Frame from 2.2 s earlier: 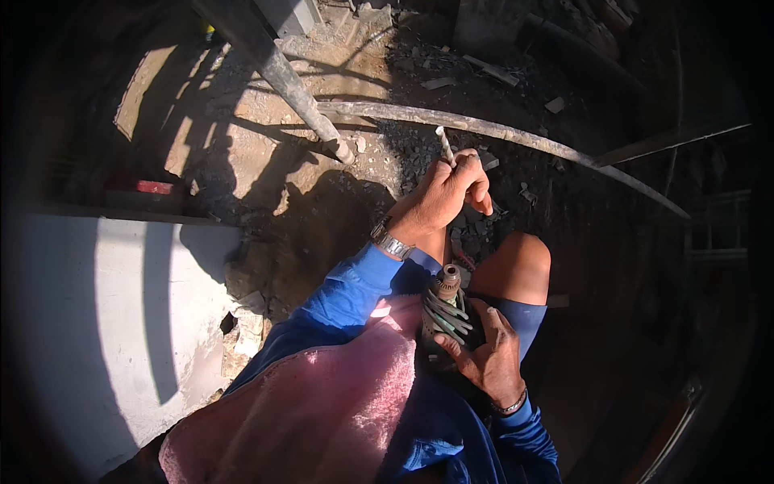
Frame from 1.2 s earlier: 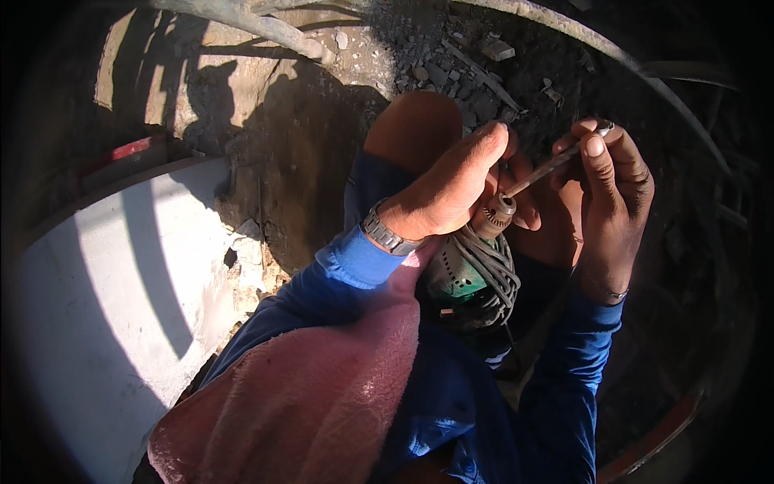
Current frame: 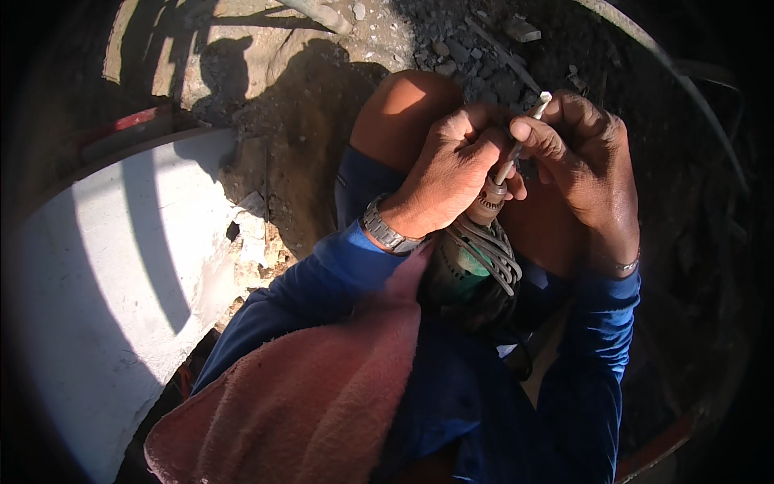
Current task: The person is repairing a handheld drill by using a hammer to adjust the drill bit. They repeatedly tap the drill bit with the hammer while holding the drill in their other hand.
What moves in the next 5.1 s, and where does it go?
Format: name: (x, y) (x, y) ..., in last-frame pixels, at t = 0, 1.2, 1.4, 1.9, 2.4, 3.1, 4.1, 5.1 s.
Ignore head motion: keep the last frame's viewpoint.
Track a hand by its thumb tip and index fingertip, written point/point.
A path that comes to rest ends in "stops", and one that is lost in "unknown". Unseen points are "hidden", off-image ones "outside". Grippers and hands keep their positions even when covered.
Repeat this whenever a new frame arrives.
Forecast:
green corded drill with wrapped cable: (469, 263) (455, 253) (459, 246) (462, 244) (460, 246) (463, 261) (469, 252) (462, 265)
silver twist drill bit: (521, 140) (486, 129) (492, 123) (497, 114) (491, 110) (496, 120) (499, 114) (479, 120)
claw hammer with red handle: (496, 160) (496, 160) (557, 108) (642, 205) (666, 239) (682, 302) (667, 239) (550, 148)
steel nail: hidden (468, 177) (471, 165) (483, 159) (482, 156) (496, 182) (501, 169) (497, 194)
left hand: (508, 129)/(520, 132) (478, 184)/(482, 181) (483, 177)/(487, 182) (489, 171)/(491, 170) (490, 165)/(491, 171) (495, 184)/(490, 191) (499, 177)/(500, 190) (497, 205)/(493, 197)
right hand: (518, 125)/(529, 141) (482, 185)/(511, 166) (539, 161)/(556, 163) (605, 235)/(613, 212) (650, 239)/(656, 219) (698, 303)/(683, 258) (644, 252)/(647, 207) (502, 194)/(529, 157)

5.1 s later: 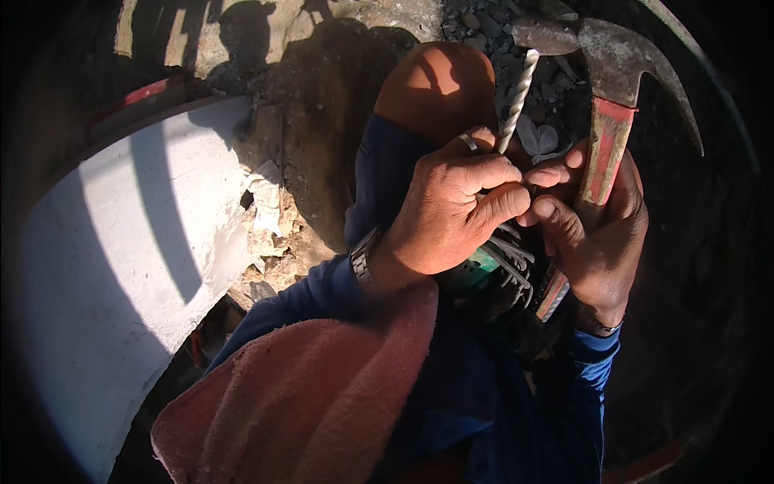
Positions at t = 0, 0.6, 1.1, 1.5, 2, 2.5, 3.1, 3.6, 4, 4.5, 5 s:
green corded drill with wrapped cable: (484, 264) (480, 248) (479, 252) (471, 262) (489, 264) (467, 262) (464, 273) (462, 274) (463, 272) (458, 276) (451, 279)
silver twist drill bit: (516, 103) (499, 98) (405, 113) (412, 112) (452, 103) (481, 125) (479, 123) (479, 126) (480, 124) (474, 130) (469, 136)
claw hammer with red handle: (605, 157) (630, 157) (647, 162) (640, 185) (660, 167) (604, 144) (542, 146) (546, 144) (541, 142) (530, 147) (520, 154)
steel nail: (530, 190) (537, 220) (564, 235) (558, 264) (564, 206) (533, 203) (493, 198) stops
left hand: (528, 201)/(524, 192) (490, 184)/(503, 154) (453, 204)/(456, 172) (438, 130)/(446, 150) (474, 170)/(478, 174) (484, 231)/(495, 185) (491, 247)/(491, 194) (490, 247)/(492, 193) (487, 241)/(490, 191) (486, 247)/(485, 199) (491, 202)/(486, 211)
right hand: (536, 193)/(570, 153) (579, 203)/(579, 145) (582, 214)/(579, 147) (578, 241)/(574, 171) (596, 189)/(598, 138) (568, 179)/(584, 128) (514, 181)/(534, 127) (517, 175)/(538, 127) (511, 178)/(531, 126) (503, 184)/(522, 128) (493, 189)/(511, 133)

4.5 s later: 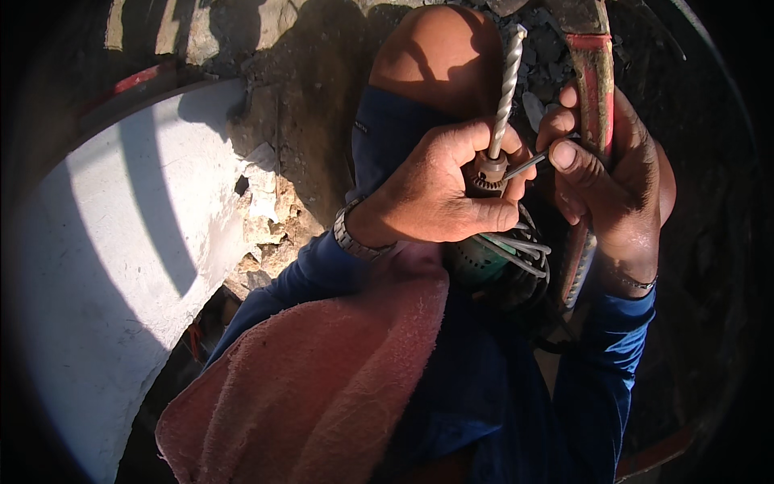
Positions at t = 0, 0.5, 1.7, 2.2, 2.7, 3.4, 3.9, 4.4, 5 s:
green corded drill with wrapped cable: (493, 252) (488, 255) (488, 253) (476, 250) (487, 249) (486, 243) (495, 237) stops
silver twist drill bit: (507, 92) (504, 97) (486, 110) (438, 119) (470, 110) (433, 110) (461, 103) (479, 91) (496, 86)
claw hammer with red handle: (595, 97) (585, 100) (741, 224) (641, 183) (732, 278) (602, 228) (664, 240) (604, 125) (614, 103)
steel nail: (530, 162) (532, 160) (523, 174) (493, 174) (513, 175) (490, 177) (510, 177) (519, 166) (531, 164)
left hand: (523, 218)/(520, 166) (531, 167)/(523, 179) (524, 179)/(511, 190) (512, 178)/(501, 189) (505, 183)/(494, 193) (494, 195)/(484, 194) (501, 185)/(493, 185) (519, 171)/(511, 180) (497, 119)/(503, 145)
right hand: (554, 143)/(559, 90) (542, 148)/(549, 94) (715, 235)/(716, 177) (669, 219)/(666, 176) (714, 244)/(712, 198) (660, 258)/(675, 200) (643, 252)/(668, 194) (535, 190)/(571, 131) (555, 148)/(577, 113)

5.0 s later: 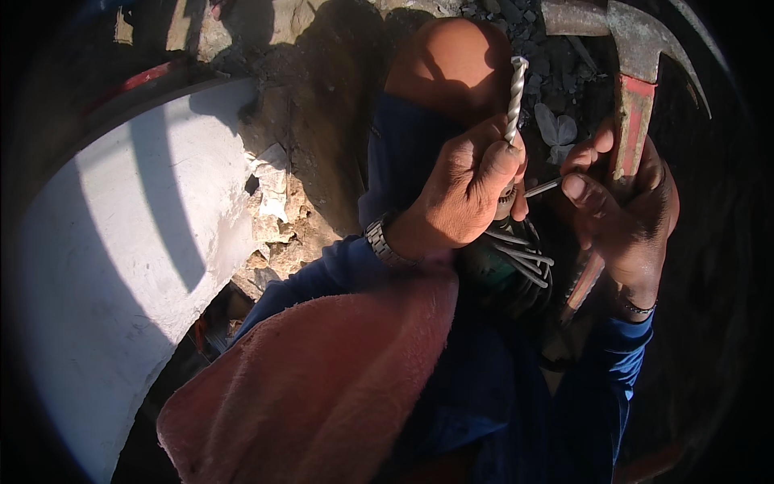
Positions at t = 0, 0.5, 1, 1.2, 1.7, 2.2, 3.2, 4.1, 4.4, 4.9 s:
green corded drill with wrapped cable: (505, 257) (506, 268) (508, 263) (513, 262) (521, 263) (522, 255) (513, 277) (515, 271) stops
silver twist drill bit: (514, 106) (506, 110) (510, 110) (516, 109) (531, 110) (537, 107) (514, 135) (525, 129) (521, 134) (520, 137)
claw hammer with red handle: (631, 131) (638, 132) (630, 136) (622, 133) (626, 130) (626, 130) (611, 141) (607, 136) (690, 190) (721, 340)
steel nail: (544, 188) (550, 188) (543, 194) (540, 188) (544, 191) (548, 188) (546, 204) (555, 190) (551, 198) (551, 206)
left hand: (513, 143)/(518, 165) (498, 134)/(516, 180) (515, 112)/(525, 164) (518, 117)/(530, 163) (525, 116)/(541, 175) (530, 120)/(543, 170) (539, 220)/(537, 206) (554, 209)/(535, 208) (552, 216)/(523, 210) (553, 218)/(519, 212)
right hand: (569, 174)/(593, 138) (576, 178)/(600, 136) (569, 184)/(593, 138) (564, 182)/(587, 137) (566, 180)/(587, 134) (569, 177)/(590, 132) (552, 209)/(577, 150) (557, 190)/(578, 136) (689, 217)/(682, 178) (733, 297)/(741, 259)

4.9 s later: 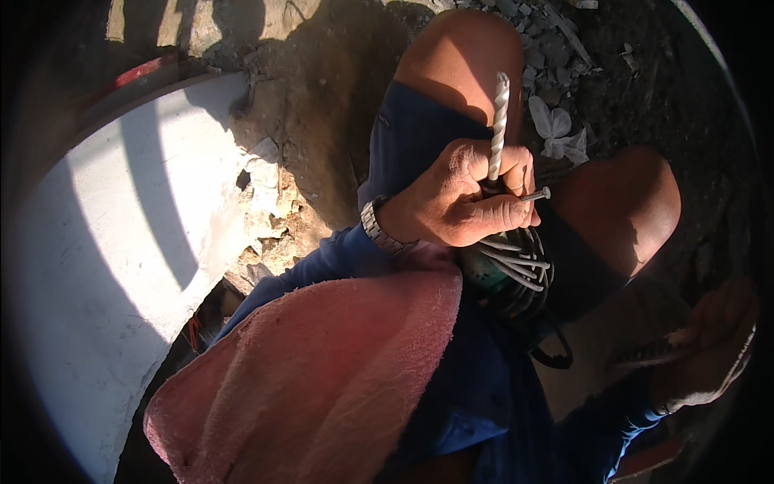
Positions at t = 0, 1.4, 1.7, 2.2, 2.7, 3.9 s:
green corded drill with wrapped cable: (501, 264) (517, 252) (514, 252) (539, 246) (491, 423) (273, 483)
silver twist drill bit: (498, 127) (503, 115) (505, 105) (513, 104) (530, 253) (436, 471)
claw hammer with red handle: (720, 329) (652, 274) (708, 277) (653, 286) (601, 407) (396, 430)
steel nail: (533, 196) (540, 199) (540, 171) (542, 151) (525, 303) hidden
left hand: (536, 208)/(501, 203) (535, 211)/(509, 202) (546, 183)/(522, 184) (550, 150)/(533, 174) (532, 312)/(506, 329) (384, 452)/(352, 470)
right hand: (731, 285)/(739, 245) (669, 305)/(697, 243) (693, 289)/(701, 243) (642, 290)/(641, 261) (597, 414)/(595, 388) (389, 437)/(385, 426)

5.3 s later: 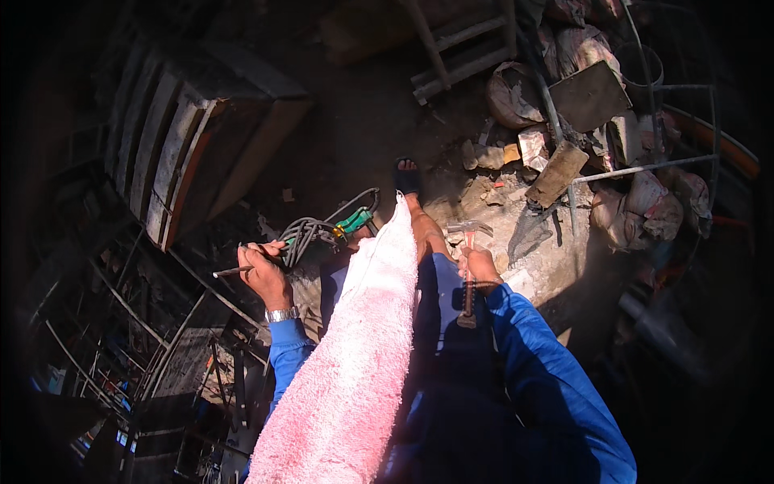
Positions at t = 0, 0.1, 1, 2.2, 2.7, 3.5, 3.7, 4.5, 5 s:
green corded drill with wrapped cable: (310, 232) (309, 224) hidden hidden (499, 218) (536, 193) (546, 198) (551, 122) (534, 105)
silver twist drill bit: (232, 271) (229, 264) hidden hidden (525, 271) (571, 213) (569, 195) (570, 172) (537, 154)
claw hammer with red handle: (469, 254) (476, 254) (458, 75) hidden hidden hidden hidden (369, 47) (441, 126)
steel nail: (249, 247) (248, 239) hidden hidden hidden hidden (551, 210) (558, 172) (529, 149)
right hand: (463, 248)/(460, 250) (471, 249)/(469, 252) (459, 88)/(454, 69) (416, 13)/(404, 10) (408, 11)/(392, 8) (396, 11)/(383, 11) (404, 34)/(397, 31) (383, 38)/(374, 38) (457, 124)/(449, 119)

